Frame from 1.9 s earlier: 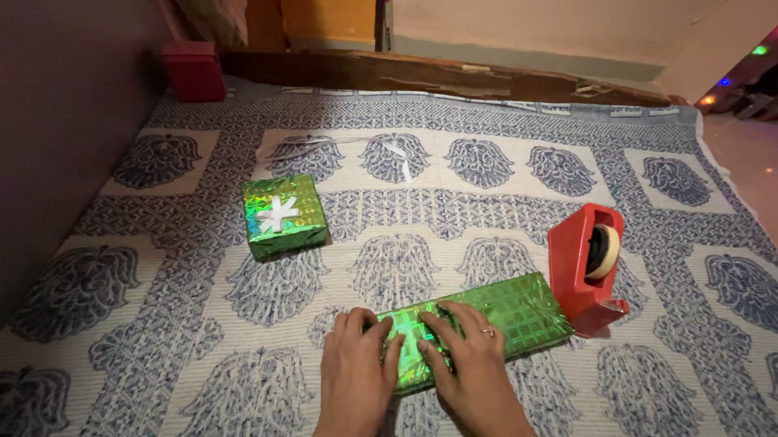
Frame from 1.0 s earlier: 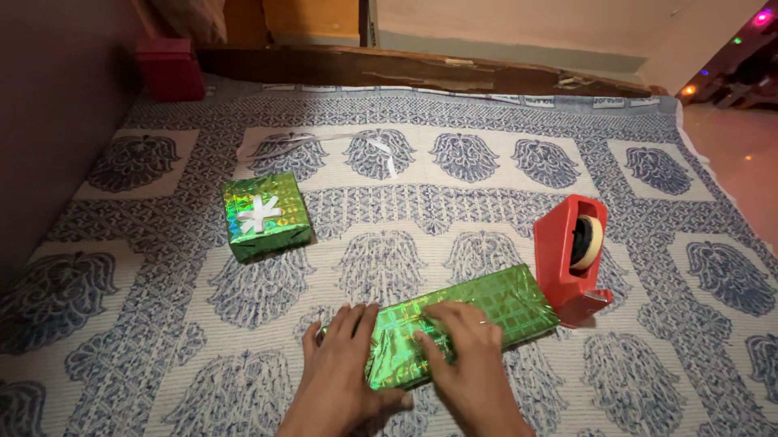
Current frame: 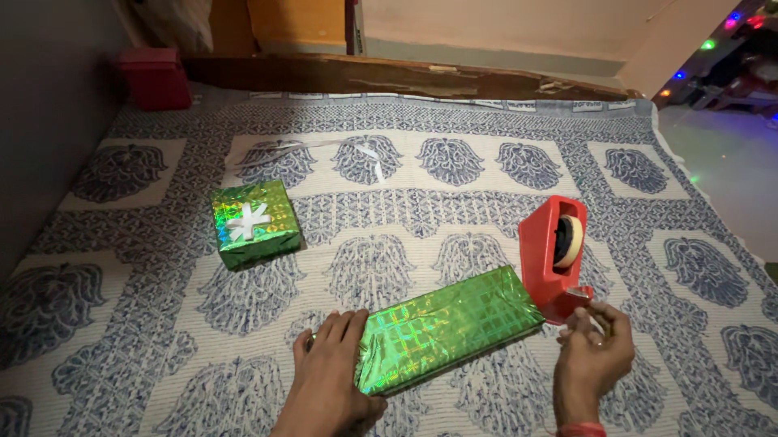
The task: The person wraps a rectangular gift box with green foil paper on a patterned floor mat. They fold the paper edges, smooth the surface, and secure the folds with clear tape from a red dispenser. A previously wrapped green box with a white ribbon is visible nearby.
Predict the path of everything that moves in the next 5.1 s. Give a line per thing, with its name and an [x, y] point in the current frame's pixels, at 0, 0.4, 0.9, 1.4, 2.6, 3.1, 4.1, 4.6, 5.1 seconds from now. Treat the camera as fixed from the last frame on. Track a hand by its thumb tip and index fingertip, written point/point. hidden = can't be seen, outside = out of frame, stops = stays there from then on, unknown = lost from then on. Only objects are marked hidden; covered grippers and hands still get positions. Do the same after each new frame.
long green foil-wrapped gift box: [432, 335] [432, 336] [430, 333] [434, 330] [393, 311] [400, 343] [398, 344] [395, 340] [344, 367]
red tape dispenser: [553, 257] [555, 258] [556, 258] [557, 176] [555, 189] stops
yellow cardboard tape dispenser box: hidden hidden hidden hidden [698, 419] [621, 369] [609, 372] [621, 374] [621, 374]
left hand: [375, 408]/[362, 311] [377, 407]/[363, 310] [376, 404]/[363, 308] [379, 398]/[368, 304] [346, 380]/[325, 291] [335, 413]/[334, 311] [334, 414]/[334, 313] [357, 413]/[338, 301] [427, 392]/[403, 316]
right hand: [578, 311]/[586, 307] [584, 311]/[585, 307] [576, 324]/[578, 323] [555, 222]/[557, 230] [645, 380]/[739, 354] [631, 358]/[629, 325] [611, 334]/[643, 330] [507, 317]/[534, 289] [445, 381]/[465, 310]

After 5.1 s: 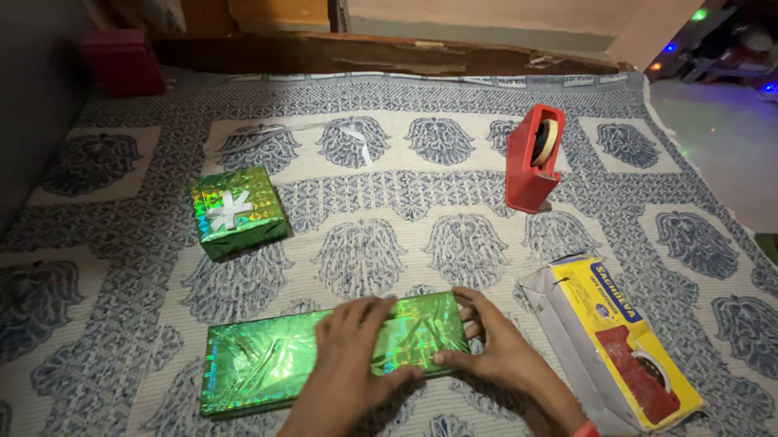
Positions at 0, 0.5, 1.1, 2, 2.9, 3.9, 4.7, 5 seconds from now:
long green foil-wrapped gift box: [334, 352] [320, 363] [307, 370] [304, 369] [310, 370] stops
left hand: [419, 373]/[392, 298] [406, 352]/[395, 331] [388, 349]/[385, 336] [396, 343]/[390, 336] [400, 347]/[393, 337] [385, 339]/[382, 328] [368, 334]/[371, 317] [367, 333]/[370, 318]
right hand: [436, 361]/[455, 290] [423, 377]/[435, 299] [412, 385]/[426, 303] [422, 337]/[411, 312] [417, 342]/[420, 298] [421, 343]/[403, 319] [426, 344]/[410, 326] [431, 346]/[406, 331]

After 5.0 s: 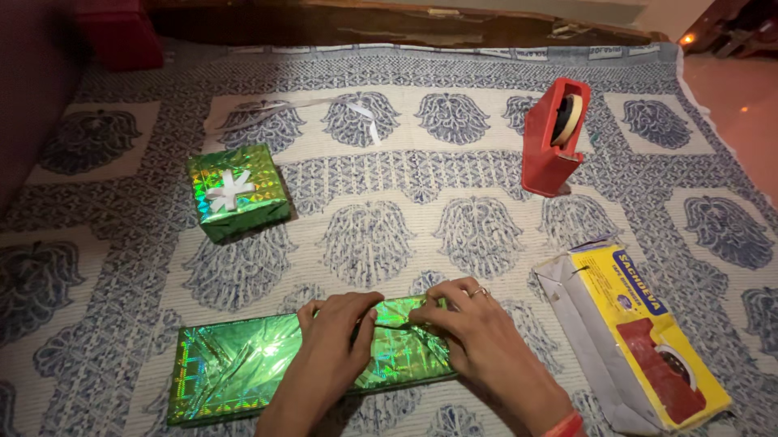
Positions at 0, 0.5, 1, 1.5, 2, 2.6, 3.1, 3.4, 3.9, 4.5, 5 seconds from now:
long green foil-wrapped gift box: [316, 357] [315, 356] [313, 354] [313, 357] [315, 356] [314, 353] [317, 350] [324, 328] [329, 313] stops
left hand: [373, 316]/[377, 300] [373, 316]/[377, 298] [400, 401]/[381, 291] [398, 400]/[382, 292] [398, 397]/[383, 292] [397, 394]/[381, 294] [396, 390]/[381, 289] [398, 379]/[379, 288] [402, 358]/[376, 284] stops
right hand: [440, 331]/[414, 315] [441, 331]/[417, 313] [443, 338]/[417, 318] [436, 335]/[414, 316] [443, 332]/[421, 315] [443, 337]/[418, 315] [443, 333]/[420, 310] [450, 330]/[414, 301] [451, 322]/[419, 291] [440, 300]/[423, 290] [447, 292]/[440, 281]

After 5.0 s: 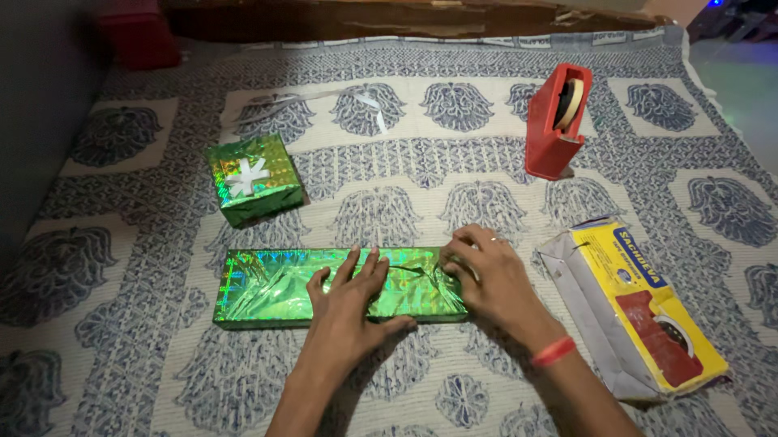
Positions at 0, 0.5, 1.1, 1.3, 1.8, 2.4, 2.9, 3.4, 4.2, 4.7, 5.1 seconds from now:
yellow cardboard tape dispenser box: [631, 310] [631, 310] [631, 310] [631, 310] [631, 310] [631, 310] [631, 310] [615, 306] [617, 305] [627, 311] [627, 311]
left hand: [410, 328]/[385, 257] [411, 327]/[386, 257] [412, 328]/[386, 256] [411, 330]/[384, 257] [410, 327]/[385, 257] [411, 324]/[386, 257] [416, 318]/[390, 260] [417, 321]/[391, 263] [410, 317]/[393, 273] [355, 298]/[361, 277] [320, 287]/[322, 274]
right hand: [450, 267]/[443, 257] [432, 269]/[428, 262] [450, 272]/[436, 263] [452, 268]/[440, 259] [433, 273]/[432, 265] [478, 279]/[474, 275] [634, 289]/[629, 291] [627, 294]/[686, 276] [623, 284]/[685, 260] [408, 333]/[431, 250] [422, 326]/[415, 252]

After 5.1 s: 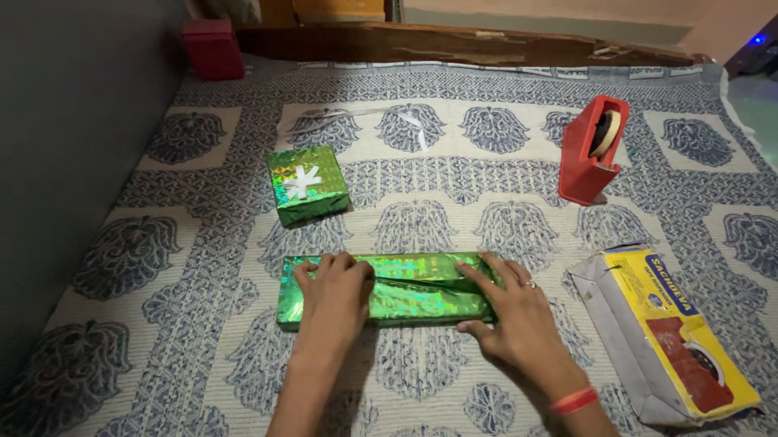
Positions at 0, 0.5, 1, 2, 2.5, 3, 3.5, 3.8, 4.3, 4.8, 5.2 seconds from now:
long green foil-wrapped gift box: [389, 290] [445, 288] [477, 293] [484, 293] [486, 292] [485, 292] [485, 292] [478, 291] [485, 294] stops
left hand: [367, 287]/[370, 276] [379, 301]/[369, 266] [410, 326]/[398, 274] [416, 330]/[403, 276] [432, 299]/[428, 292] [431, 299]/[428, 296] [429, 296]/[427, 293] [426, 291]/[423, 290] [430, 306]/[425, 298] [425, 305]/[419, 296] [409, 322]/[416, 298]
right hand: [460, 332]/[458, 261] [534, 311]/[529, 256] [478, 284]/[483, 270] [438, 301]/[440, 275] [445, 295]/[443, 288] [449, 297]/[446, 290] [470, 291]/[467, 281] [559, 266]/[563, 243] [652, 301]/[677, 293] [682, 278]/[709, 279] [471, 294]/[462, 256]

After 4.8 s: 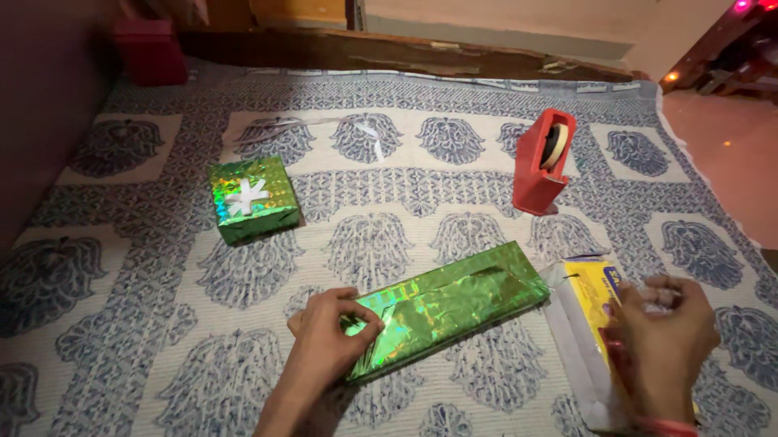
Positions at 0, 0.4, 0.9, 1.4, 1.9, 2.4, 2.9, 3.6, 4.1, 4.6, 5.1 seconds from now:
left hand: [376, 326]/[370, 317] [358, 347]/[366, 321] [359, 338]/[363, 323] [373, 341]/[376, 326] [372, 361]/[378, 332] [379, 365]/[379, 347] [377, 361]/[373, 342] [381, 364]/[377, 344] [380, 361]/[375, 349] [378, 360]/[371, 344] [372, 368]/[355, 306]
right hand: [622, 288]/[646, 287] [420, 315]/[409, 276] [387, 333]/[380, 308] [395, 332]/[390, 326] [397, 328]/[396, 325] [394, 341]/[376, 321] [386, 350]/[382, 337] [385, 356]/[388, 347] [403, 362]/[405, 349] [603, 295]/[594, 301] [591, 294]/[602, 299]

